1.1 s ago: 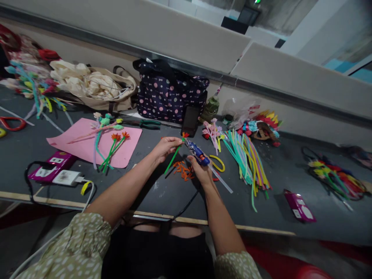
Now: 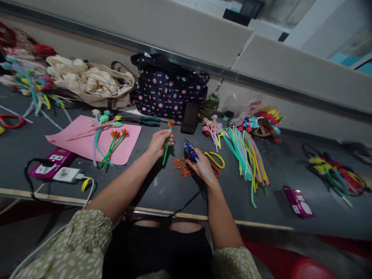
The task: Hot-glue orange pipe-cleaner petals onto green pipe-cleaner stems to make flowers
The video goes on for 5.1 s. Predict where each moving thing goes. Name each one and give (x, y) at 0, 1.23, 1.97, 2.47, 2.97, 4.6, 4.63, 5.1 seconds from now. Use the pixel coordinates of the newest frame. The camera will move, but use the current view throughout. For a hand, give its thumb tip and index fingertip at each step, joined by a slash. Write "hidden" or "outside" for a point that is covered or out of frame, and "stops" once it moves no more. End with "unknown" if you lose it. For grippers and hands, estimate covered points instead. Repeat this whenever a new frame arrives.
blue hot glue gun: (191, 151) (188, 152) (202, 147) (211, 145) (212, 145) (220, 148) (221, 148) (208, 145)
green pipe-cleaner stem with orange flower: (167, 146) (166, 144) (171, 150) (172, 156) (175, 160) (176, 157) (176, 157) (174, 145)
left hand: (174, 129)/(171, 132) (174, 130)/(170, 132) (183, 138)/(179, 140) (186, 147)/(184, 148) (190, 154)/(187, 156) (191, 150)/(186, 152) (190, 148)/(186, 150) (182, 133)/(179, 136)
right hand: (188, 160)/(189, 156) (185, 160)/(188, 158) (191, 153)/(191, 153) (198, 148)/(200, 149) (198, 148)/(200, 149) (205, 147)/(205, 146) (207, 147)/(206, 146) (199, 148)/(199, 148)

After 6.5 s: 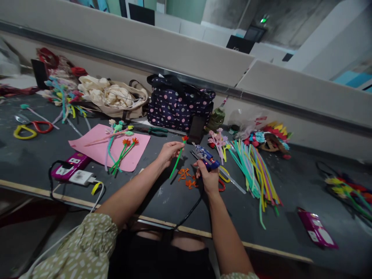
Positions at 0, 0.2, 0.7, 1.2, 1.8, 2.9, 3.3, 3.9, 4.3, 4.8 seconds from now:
blue hot glue gun: (205, 157) (204, 158) (203, 157) (202, 157) (203, 157) (202, 157) (213, 157) (194, 161) (189, 165) (194, 162)
right hand: (198, 160)/(196, 164) (197, 160)/(195, 166) (197, 160)/(195, 166) (197, 160)/(197, 167) (197, 160)/(198, 167) (195, 161)/(196, 168) (203, 159)/(203, 161) (190, 169)/(194, 166) (189, 170)/(189, 168) (192, 168)/(193, 166)

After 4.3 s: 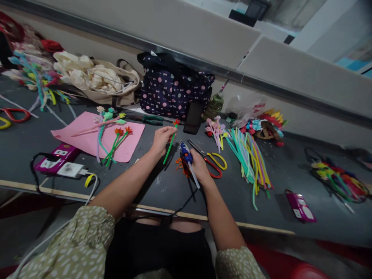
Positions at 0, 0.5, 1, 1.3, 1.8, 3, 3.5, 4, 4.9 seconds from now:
blue hot glue gun: (186, 154) (191, 151) (186, 155) (198, 148) (204, 147) (215, 146) (210, 147) stops
green pipe-cleaner stem with orange flower: (170, 145) (170, 145) (170, 145) (170, 145) (173, 149) (176, 158) (176, 158) (176, 158) (178, 152)
left hand: (178, 129)/(176, 131) (178, 130)/(176, 131) (178, 129)/(176, 131) (179, 130)/(177, 132) (185, 136)/(182, 138) (191, 153)/(189, 155) (190, 154)/(189, 156) (191, 154)/(189, 157) (193, 146)/(189, 148)
right hand: (186, 159)/(186, 157) (189, 157)/(190, 155) (185, 160)/(186, 157) (191, 155)/(192, 154) (193, 154)/(193, 152) (201, 148)/(202, 149) (200, 150)/(202, 150) (198, 151)/(201, 151) unknown

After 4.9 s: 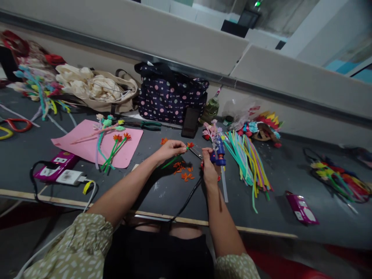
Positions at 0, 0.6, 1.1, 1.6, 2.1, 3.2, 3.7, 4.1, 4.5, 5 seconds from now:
blue hot glue gun: (205, 150) (206, 150) (206, 150) (198, 151) (197, 151) (196, 152) (202, 151) (193, 153) (187, 155) (181, 159)
green pipe-cleaner stem with orange flower: (176, 157) (175, 155) (174, 154) (173, 155) (174, 156) (174, 156) (173, 153) (168, 150) (166, 147) (167, 146)
left hand: (190, 150)/(186, 152) (184, 141)/(182, 143) (184, 140)/(182, 143) (183, 141)/(183, 144) (184, 142)/(183, 145) (184, 141)/(183, 145) (182, 139)/(181, 141) (173, 135)/(173, 137) (168, 131)/(167, 134) (168, 129)/(167, 135)

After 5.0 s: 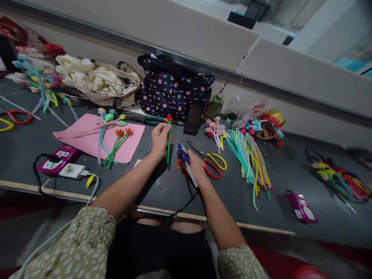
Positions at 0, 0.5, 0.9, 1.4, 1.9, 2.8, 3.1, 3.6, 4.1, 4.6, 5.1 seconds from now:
blue hot glue gun: (183, 155) (183, 154) (183, 154) (184, 153) (194, 149) (213, 146) (209, 146) (207, 147) (204, 148) (211, 149) (213, 147)
green pipe-cleaner stem with orange flower: (169, 142) (169, 142) (169, 141) (169, 141) (170, 142) (175, 156) (175, 157) (175, 157) (175, 158) (178, 159) (176, 148)
orange pipe-cleaner petal: hidden hidden hidden hidden (188, 157) (197, 149) hidden hidden hidden hidden hidden
left hand: (171, 125)/(170, 131) (170, 126)/(169, 131) (170, 125)/(170, 131) (170, 125)/(170, 131) (171, 126)/(171, 131) (187, 150)/(186, 152) (188, 151)/(187, 154) (189, 154)/(188, 156) (189, 155)/(187, 157) (193, 151)/(188, 154) (191, 140)/(185, 142)
right hand: (183, 159)/(185, 157) (182, 159)/(184, 156) (183, 159)/(184, 156) (182, 159)/(183, 156) (189, 157)/(191, 155) (200, 148)/(202, 149) (199, 150)/(201, 150) (198, 151)/(201, 151) (196, 152)/(199, 152) (201, 149)/(203, 149) (203, 148)/(204, 149)

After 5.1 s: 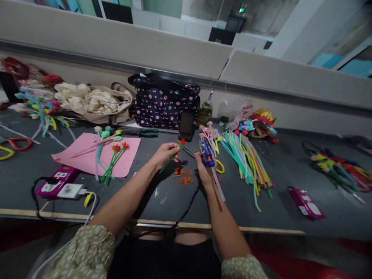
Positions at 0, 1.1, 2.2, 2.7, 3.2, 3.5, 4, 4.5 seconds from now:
blue hot glue gun: (206, 152) (204, 153) (203, 154) (207, 152) (199, 155) (194, 157) (208, 152) (206, 154)
left hand: (183, 148)/(179, 150) (189, 158)/(185, 160) (189, 159)/(186, 161) (183, 147)/(180, 150) (178, 144)/(177, 146) (180, 144)/(178, 148) (184, 150)/(182, 153) (187, 156)/(185, 158)

